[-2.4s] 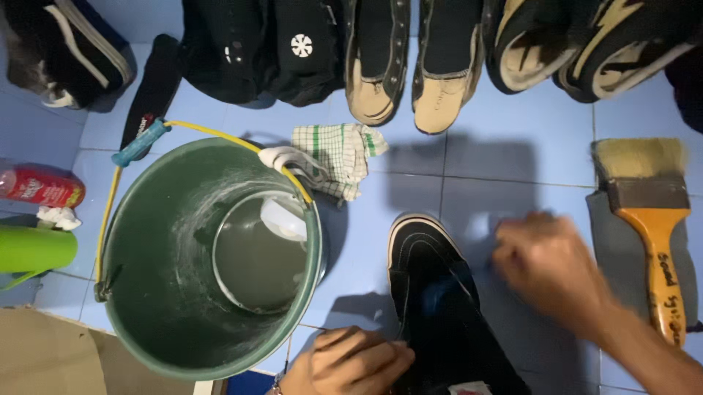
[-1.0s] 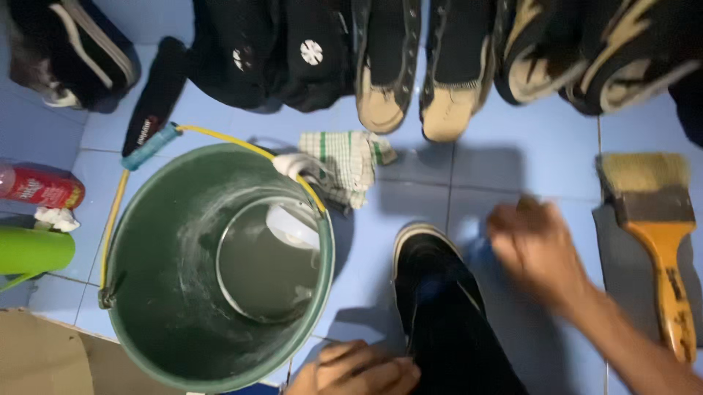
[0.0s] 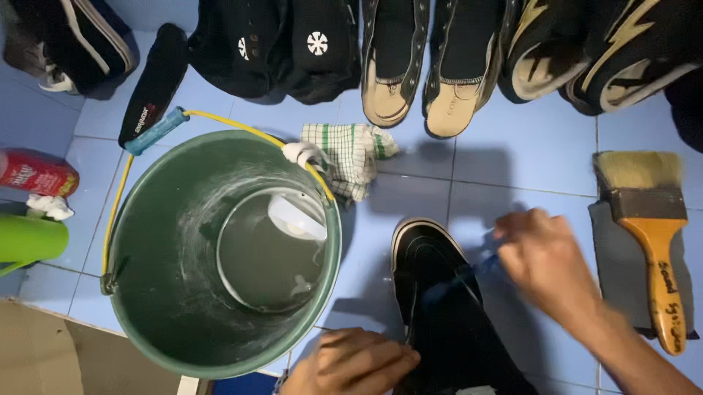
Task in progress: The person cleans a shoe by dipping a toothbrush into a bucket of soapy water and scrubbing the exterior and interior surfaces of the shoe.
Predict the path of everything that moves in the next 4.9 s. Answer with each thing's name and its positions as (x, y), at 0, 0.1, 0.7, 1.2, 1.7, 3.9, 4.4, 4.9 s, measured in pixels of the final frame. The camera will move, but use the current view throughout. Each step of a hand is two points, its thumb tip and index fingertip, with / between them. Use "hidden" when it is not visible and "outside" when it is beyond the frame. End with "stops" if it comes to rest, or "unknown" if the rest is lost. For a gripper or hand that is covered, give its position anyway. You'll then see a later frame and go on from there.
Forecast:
blue toothbrush: (479, 269) (494, 268) (527, 235) (278, 240) hidden hidden (497, 285) (472, 273)
left hand: (402, 377)/(419, 363) (402, 380)/(418, 365) (330, 382)/(321, 387) outside/(240, 351) (218, 376)/(238, 362) (489, 382)/outside (476, 380)/(476, 390) (487, 385)/outside
right hand: (510, 252)/(498, 246) (528, 245)/(516, 241) (552, 223)/(535, 230) (347, 250)/(299, 222) (275, 273)/(284, 276) unknown

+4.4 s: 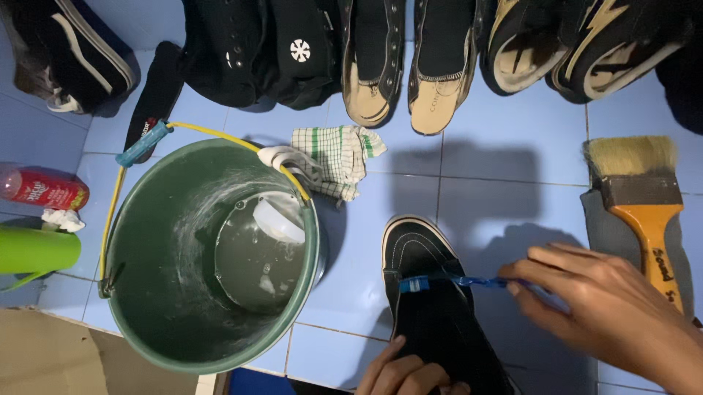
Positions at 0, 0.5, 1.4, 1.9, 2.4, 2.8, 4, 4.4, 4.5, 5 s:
blue toothbrush: (475, 282) (450, 270) (450, 248) (475, 250) (494, 258) (478, 298) (433, 268) (457, 241) (458, 258) (461, 279)
left hand: (447, 377)/(446, 387) (456, 381)/(451, 394) (444, 387)/outside (441, 393)/outside outside (432, 382)/outside unknown
right hand: (521, 300)/(507, 284) (485, 270)/(482, 257) (468, 230)/(478, 229) (488, 235)/(509, 239) (510, 247)/(520, 247) (505, 270)/(498, 266) (450, 238)/(454, 226) (472, 227)/(483, 230) (468, 230)/(488, 240) (492, 256)/(493, 256)

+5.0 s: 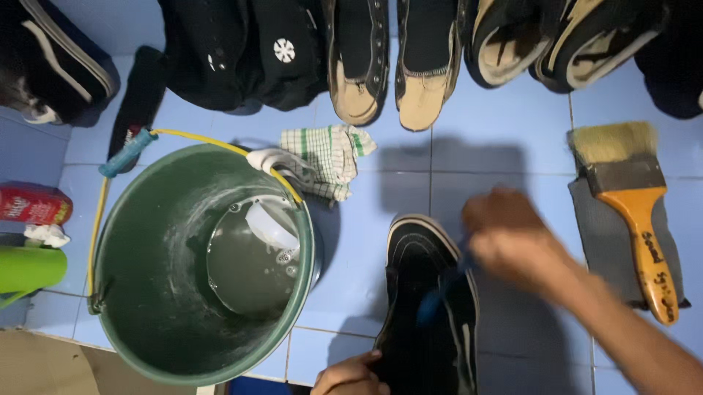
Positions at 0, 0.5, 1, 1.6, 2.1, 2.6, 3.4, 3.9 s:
blue toothbrush: (456, 272) (448, 238) (450, 254) (429, 239) (428, 243) (428, 249) (436, 248) (439, 238)
black high-top sneaker with white stripe and red tongue label: (428, 318) (434, 327) (451, 339) (464, 357) (461, 362) (456, 352) stops
left hand: (373, 389)/(379, 386) outside/(381, 385) outside outside outside outside outside outside
right hand: (486, 247)/(486, 248) (470, 210)/(471, 202) (473, 224)/(477, 210) (441, 208)/(443, 199) (444, 207)/(443, 204) (438, 216)/(437, 209) (443, 213)/(444, 209) (450, 196)/(455, 191)

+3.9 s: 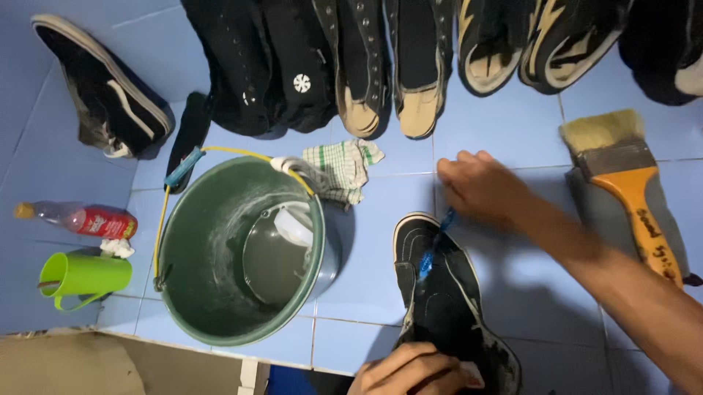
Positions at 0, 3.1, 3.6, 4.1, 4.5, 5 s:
blue toothbrush: (442, 230) (446, 168) (439, 174) (569, 262) (542, 313) (518, 192)
black high-top sneaker with white stripe and red tongue label: (446, 314) (441, 320) (430, 306) (449, 282) (443, 285) (441, 286)
left hand: (453, 379)/(473, 374) (380, 359)/(388, 350) (373, 359)/(379, 364) (364, 251)/(356, 215) (413, 202)/(432, 188) (314, 359)/(317, 335)
right hand: (447, 191)/(452, 187) (446, 190)/(445, 204) (438, 200)/(445, 213) (565, 295)/(548, 287) (522, 352)/(503, 354) (523, 259)/(532, 240)

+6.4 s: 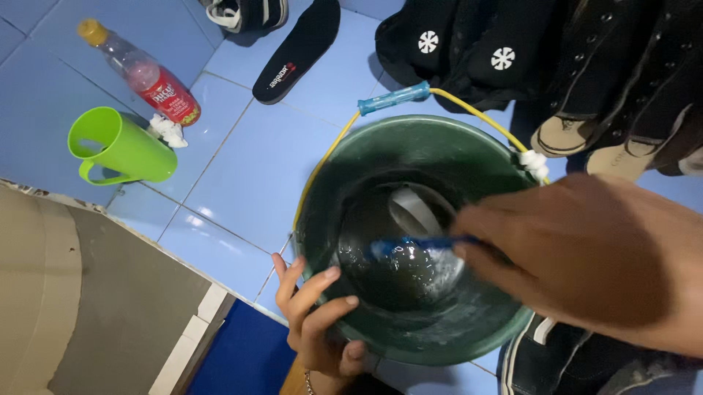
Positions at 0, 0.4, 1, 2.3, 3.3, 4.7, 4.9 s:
blue toothbrush: (434, 242) (436, 263) outside outside outside outside (684, 375)
black high-top sneaker with white stripe and red tongue label: (571, 360) (571, 360) (571, 360) (585, 362) (576, 351) (573, 344) (564, 341)
left hand: (350, 351)/(352, 307) (355, 349)/(352, 314) (576, 369)/(580, 365) outside/(702, 372) outside/(699, 364) (687, 369)/(665, 342) (657, 351)/(630, 351)
right hand: (458, 261)/(480, 267) (466, 271)/(489, 277) outside outside outside outside outside

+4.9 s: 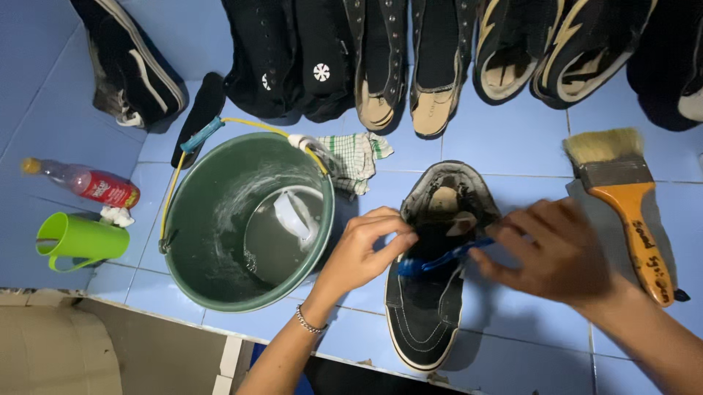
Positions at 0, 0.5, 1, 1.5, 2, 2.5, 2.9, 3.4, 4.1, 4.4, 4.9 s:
blue toothbrush: (456, 253) (443, 273) (445, 263) (443, 240) (441, 222) (450, 223) (441, 243) (429, 238) (425, 274) (428, 284) (428, 275)
left hand: (414, 242)/(407, 250) (409, 228)/(407, 243) (409, 227)/(407, 247) (409, 227)/(404, 246) (408, 227)/(403, 247) (404, 226)/(401, 244) (401, 232)/(398, 248) (405, 232)/(406, 248) (404, 234)/(409, 242) (402, 235)/(410, 237) (402, 233)/(410, 234)
right hand: (472, 254)/(496, 241) (461, 267)/(487, 266) (467, 245)/(491, 244) (469, 214)/(486, 207) (473, 190)/(489, 199) (465, 206)/(486, 195) (466, 192)/(482, 192) (450, 180)/(472, 191) (443, 244)/(464, 240) (434, 248)/(456, 245) (439, 250)/(461, 253)

